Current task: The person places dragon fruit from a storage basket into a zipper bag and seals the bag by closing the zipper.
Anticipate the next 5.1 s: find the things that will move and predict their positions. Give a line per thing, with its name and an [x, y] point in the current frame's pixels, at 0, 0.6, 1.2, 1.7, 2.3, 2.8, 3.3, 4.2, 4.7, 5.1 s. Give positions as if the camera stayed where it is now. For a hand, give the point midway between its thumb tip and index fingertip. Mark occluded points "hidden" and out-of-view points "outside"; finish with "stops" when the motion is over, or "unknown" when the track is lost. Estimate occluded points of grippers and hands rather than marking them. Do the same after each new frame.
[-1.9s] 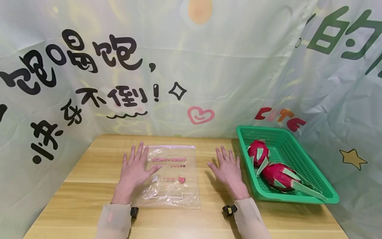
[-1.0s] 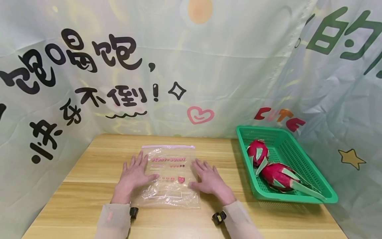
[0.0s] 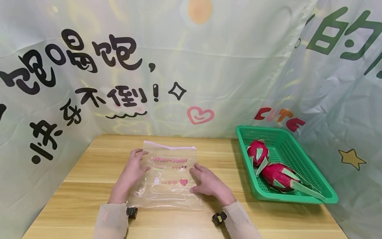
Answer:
clear zipper bag: [169, 176] [169, 175] [180, 182] [183, 168] [175, 166] [171, 172] [176, 172] [181, 171] [185, 156] [187, 154]
left hand: [150, 160] [151, 150] [162, 155] [157, 146] [189, 146] [186, 150] [190, 152] [189, 156] [172, 144] [171, 145]
right hand: [194, 180] [203, 164] [217, 151] [221, 149] [201, 155] [188, 163] [199, 154] [207, 157] [224, 147] [225, 145]

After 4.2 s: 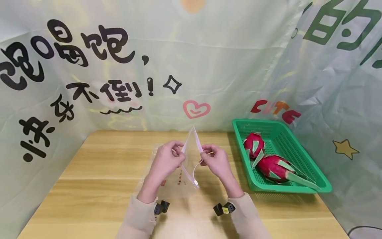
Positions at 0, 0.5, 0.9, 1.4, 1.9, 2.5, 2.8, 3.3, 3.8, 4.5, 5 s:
clear zipper bag: [178, 166] [182, 152] [183, 149] [182, 155] [182, 159] [179, 159] [178, 157] stops
left hand: [186, 151] [168, 139] [167, 141] [179, 142] [184, 143] [183, 142] stops
right hand: [204, 152] [221, 142] [222, 139] [213, 141] [208, 144] [210, 142] [224, 139] [255, 142] [273, 151] [285, 161] [283, 169]

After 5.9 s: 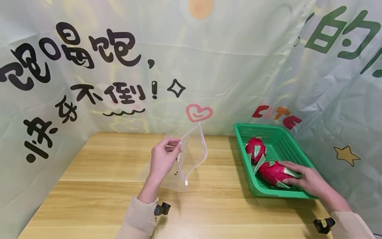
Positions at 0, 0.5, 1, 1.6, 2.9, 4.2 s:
clear zipper bag: [179, 160] [180, 160] [180, 161] [181, 161] [175, 164] [162, 158]
pink dragon fruit: [277, 174] [282, 170] [279, 159] [255, 149] [207, 149] [199, 157]
left hand: [184, 144] [185, 144] [185, 145] [187, 145] [189, 146] [202, 153]
right hand: [285, 173] [293, 170] [291, 160] [266, 151] [217, 148] [203, 156]

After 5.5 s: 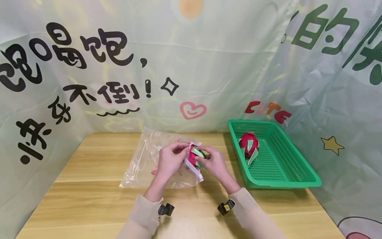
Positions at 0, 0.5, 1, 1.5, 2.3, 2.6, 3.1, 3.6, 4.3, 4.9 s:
clear zipper bag: [156, 161] [155, 161] [157, 163] [164, 154] [161, 165] [166, 167] [181, 168] stops
pink dragon fruit: [190, 155] [188, 158] [189, 155] [188, 149] [174, 146] [173, 149] [189, 152] [192, 156] stops
left hand: [192, 147] [188, 147] [186, 150] [187, 150] [195, 150] [196, 153] [190, 148] [186, 148] [185, 147] [181, 146]
right hand: [199, 154] [198, 163] [199, 159] [202, 151] [196, 148] [195, 150] [198, 146] [201, 148] [203, 150] [207, 147]

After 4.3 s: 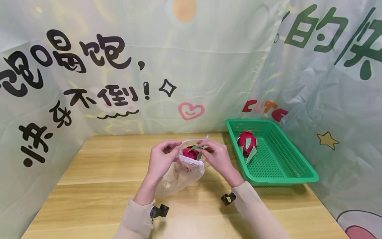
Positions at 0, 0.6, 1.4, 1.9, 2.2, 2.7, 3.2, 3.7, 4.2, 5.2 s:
clear zipper bag: [181, 169] [180, 167] [184, 166] [186, 163] [186, 162] [192, 157] stops
pink dragon fruit: [190, 156] [188, 156] [189, 157] [189, 158] [188, 158] [187, 163] [183, 160] stops
left hand: [183, 147] [180, 145] [183, 146] [184, 142] [182, 140] [182, 131] [176, 131] stops
right hand: [201, 149] [205, 146] [208, 146] [211, 146] [212, 147] [214, 128] [214, 134] [233, 130] [257, 126] [251, 139]

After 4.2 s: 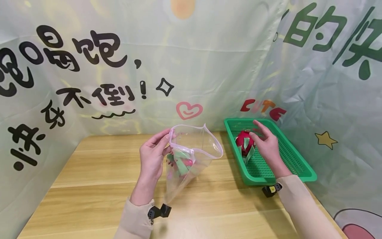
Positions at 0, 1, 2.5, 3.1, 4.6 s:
pink dragon fruit: [245, 142] [244, 141] [250, 137] [252, 128] [211, 142]
right hand: [256, 126] [249, 139] [256, 134] [261, 125] [222, 143]

